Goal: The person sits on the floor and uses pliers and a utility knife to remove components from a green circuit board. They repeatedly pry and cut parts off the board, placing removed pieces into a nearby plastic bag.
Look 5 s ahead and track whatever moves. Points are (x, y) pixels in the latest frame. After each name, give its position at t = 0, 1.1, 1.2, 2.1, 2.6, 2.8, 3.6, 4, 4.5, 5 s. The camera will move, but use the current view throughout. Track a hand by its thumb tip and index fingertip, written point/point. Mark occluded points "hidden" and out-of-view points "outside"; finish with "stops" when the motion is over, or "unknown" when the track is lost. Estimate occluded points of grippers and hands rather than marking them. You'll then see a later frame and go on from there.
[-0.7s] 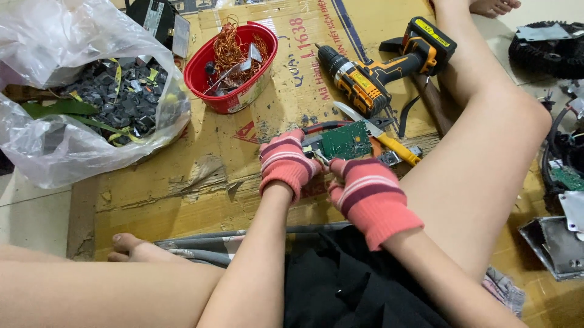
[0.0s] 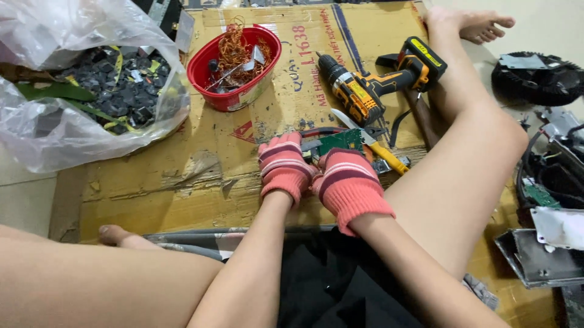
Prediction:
metal pliers: (317, 160) (317, 159) (318, 160) (322, 163) (323, 163) (321, 163) (321, 162) (323, 161) (328, 160) (331, 161)
left hand: (309, 168)/(300, 144) (313, 166)/(300, 146) (316, 167)/(304, 146) (318, 166)/(304, 143) (319, 167)/(305, 143) (320, 166)/(304, 142) (320, 163)/(304, 140) (318, 160)/(301, 137) (310, 147)/(306, 133) (306, 138)/(309, 132)
right hand: (319, 181)/(319, 173) (323, 174)/(322, 164) (323, 174)/(322, 164) (328, 172)/(327, 166) (327, 171)/(327, 165) (325, 174)/(325, 165) (322, 180)/(324, 165) (321, 185)/(322, 166) (329, 171)/(330, 157) (330, 169)/(332, 158)

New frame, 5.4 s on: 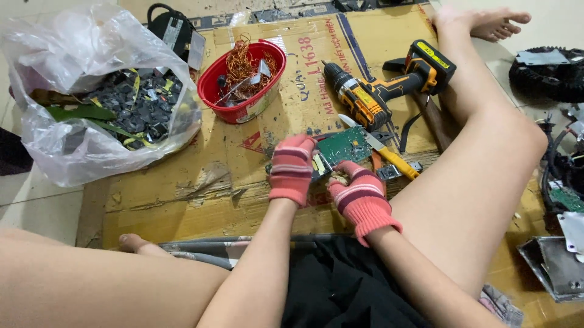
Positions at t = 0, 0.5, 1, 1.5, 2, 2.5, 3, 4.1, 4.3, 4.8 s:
green circuit board: (330, 151) (319, 157) (319, 157) (315, 161) (310, 157) (309, 152) (321, 149) (319, 152) (330, 153) (333, 146)
metal pliers: (334, 173) (333, 173) (331, 171) (315, 156) (312, 161) (307, 163) (318, 168) (317, 175) (322, 178) (333, 166)
left hand: (300, 134)/(299, 128) (256, 113)/(249, 116) (248, 130)/(220, 117) (315, 184)/(288, 153) (315, 182)/(290, 158) (316, 177)/(293, 159) (316, 173)/(295, 159) (319, 174)/(300, 161) (298, 171)/(283, 161) (300, 174)/(284, 163)
right hand: (332, 184)/(334, 171) (331, 182)/(333, 168) (327, 183)/(327, 167) (331, 168)/(320, 154) (325, 170)/(319, 161) (319, 176)/(319, 167) (321, 179)/(323, 167) (300, 183)/(316, 179) (303, 183)/(315, 174) (341, 178)/(348, 173)

